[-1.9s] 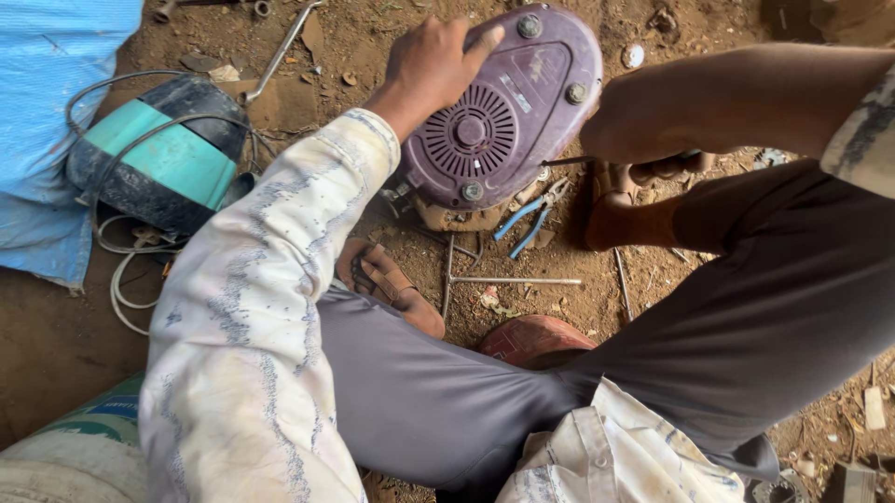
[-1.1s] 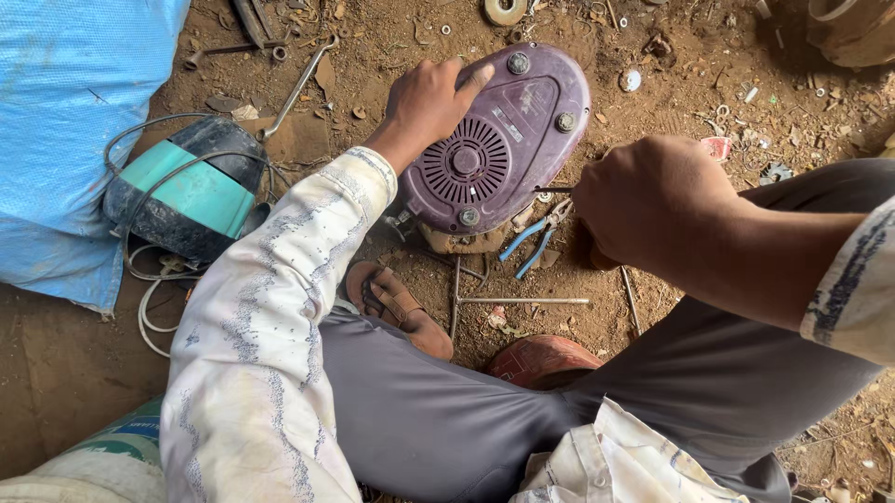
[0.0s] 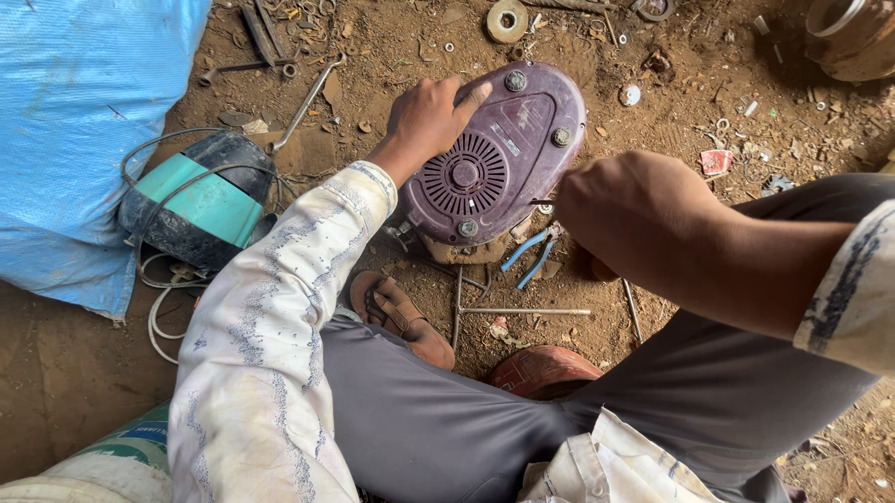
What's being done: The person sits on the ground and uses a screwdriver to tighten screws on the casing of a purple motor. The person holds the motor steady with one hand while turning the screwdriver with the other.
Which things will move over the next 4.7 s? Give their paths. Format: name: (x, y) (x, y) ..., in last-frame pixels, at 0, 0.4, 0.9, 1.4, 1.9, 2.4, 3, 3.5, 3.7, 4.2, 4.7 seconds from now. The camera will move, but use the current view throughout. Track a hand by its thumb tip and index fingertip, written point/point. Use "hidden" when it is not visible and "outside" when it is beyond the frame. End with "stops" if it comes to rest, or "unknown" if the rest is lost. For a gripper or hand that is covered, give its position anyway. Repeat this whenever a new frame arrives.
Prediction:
long black-handled screwdriver: (550, 203) (587, 191) (628, 46) (540, 11) (524, 9) (512, 65) (514, 85) (526, 96) (525, 103) (534, 114) (589, 107)
left hand: (486, 93)/(457, 113) (480, 103)/(444, 120) (428, 191)/(392, 156) outside (405, 324)/(379, 341) (411, 309)/(401, 283) (426, 327)/(425, 329) (426, 291)/(416, 275) (429, 291)/(425, 273) (422, 316)/(413, 302) (426, 293)/(425, 296)
right hand: (584, 245)/(611, 209) (614, 209)/(639, 178) (621, 35)/(635, 79) (573, 15)/(583, 42) (559, 15)/(582, 39) (535, 56)/(555, 81) (535, 83)/(557, 97) (542, 91)/(565, 108) (541, 99)/(566, 114) (550, 106)/(565, 116) (610, 110)/(642, 95)

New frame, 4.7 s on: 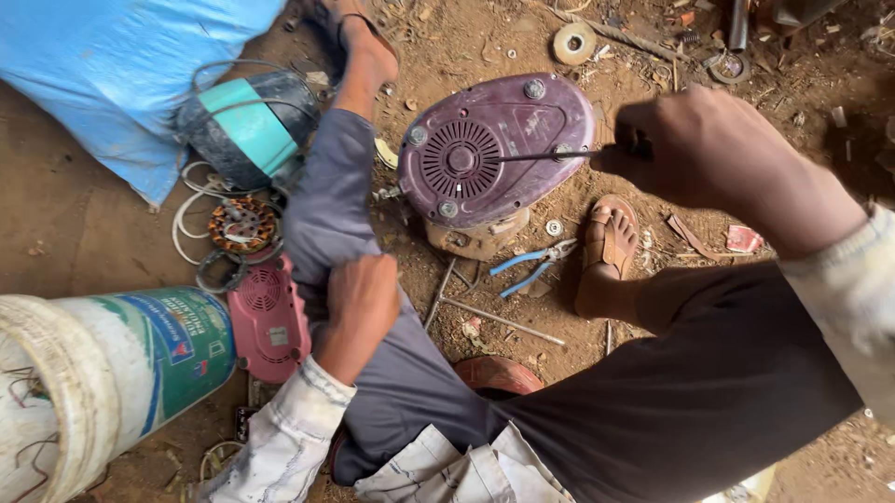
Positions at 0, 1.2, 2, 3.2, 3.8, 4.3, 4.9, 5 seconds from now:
purple motor casing: (495, 151) (508, 145) (522, 147) stops
long black-handled screwdriver: (580, 154) (620, 210) hidden hidden (603, 195) (542, 179) hidden hidden
left hand: (394, 277)/(392, 280) (459, 107)/(425, 108) (531, 87)/(500, 79) (537, 90)/(500, 71) (539, 91)/(490, 68) stops
right hand: (596, 163)/(635, 158) (651, 219)/(656, 225) (547, 203)/(587, 201) (565, 227)/(588, 210) (638, 210)/(659, 223) (577, 224)/(605, 225) (547, 227)/(571, 213) (548, 220)/(576, 208)

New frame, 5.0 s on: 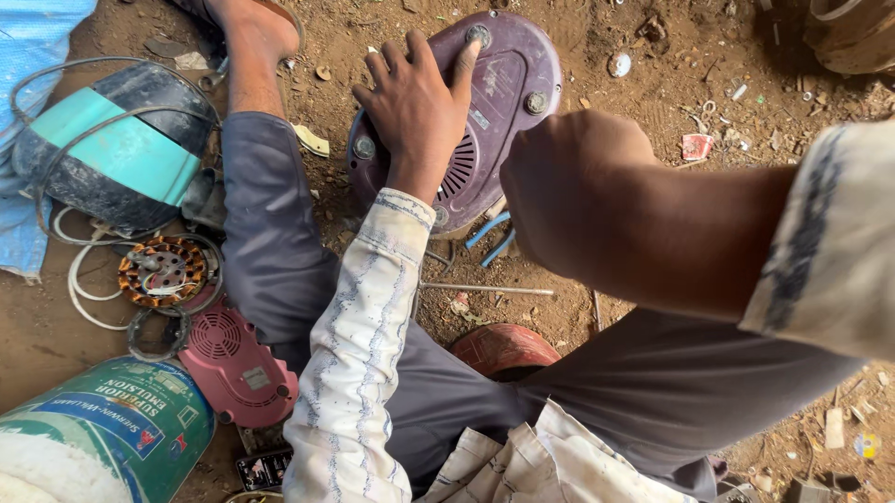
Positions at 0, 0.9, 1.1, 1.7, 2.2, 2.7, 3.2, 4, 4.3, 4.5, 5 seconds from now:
purple motor casing: (471, 119) (472, 116) (472, 117) (466, 115) (463, 110) (443, 113) (430, 107) (421, 103) (427, 104) (433, 109) (433, 112)
long black-handled screwdriver: hidden (521, 181) (523, 181) (507, 184) (574, 181) (592, 169) (596, 168) (589, 185) (554, 189) (546, 183) (556, 194)
left hand: (473, 47)/(410, 39) (471, 44)/(408, 38) (471, 44)/(406, 32) (458, 44)/(408, 21) (450, 105)/(403, 47) (374, 111)/(350, 120) (366, 122)/(330, 109) (385, 101)/(343, 104) (388, 100)/(350, 103) (392, 102)/(355, 105) (395, 100)/(335, 103)
right hand: (539, 224)/(566, 203) (576, 208)/(596, 201) (573, 221)/(610, 209) (547, 209)/(561, 174) (598, 190)/(647, 175) (619, 183)/(639, 165) (632, 178)/(653, 174) (625, 208)/(664, 205) (581, 216)/(630, 218) (557, 205)/(616, 205) (594, 205)/(632, 221)

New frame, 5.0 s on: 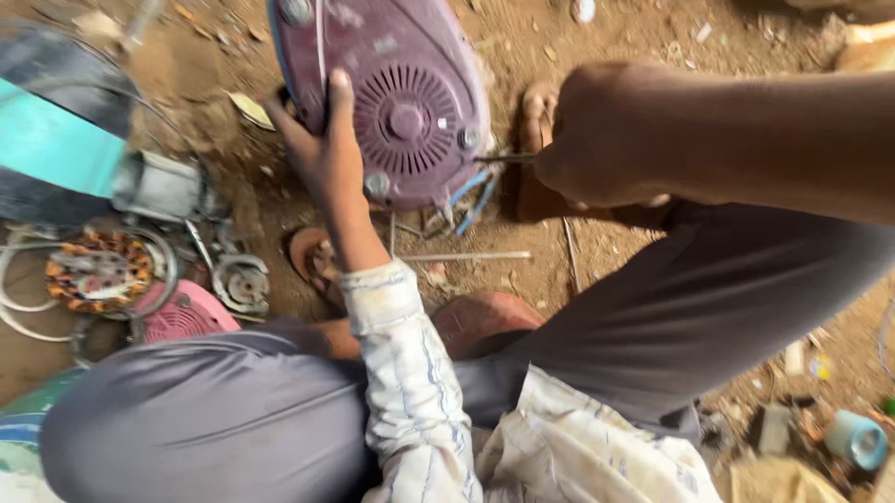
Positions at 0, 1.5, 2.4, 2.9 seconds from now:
purple motor casing: (387, 87) (409, 104) (411, 110) (416, 115)
long black-handled screwdriver: (520, 159) (518, 180) (506, 175) (553, 178)
left hand: (346, 72)/(281, 80) (349, 87)/(321, 77) stops
right hand: (558, 167)/(597, 183) (594, 212)/(629, 212) (593, 221)/(612, 224) (612, 189)/(645, 201)

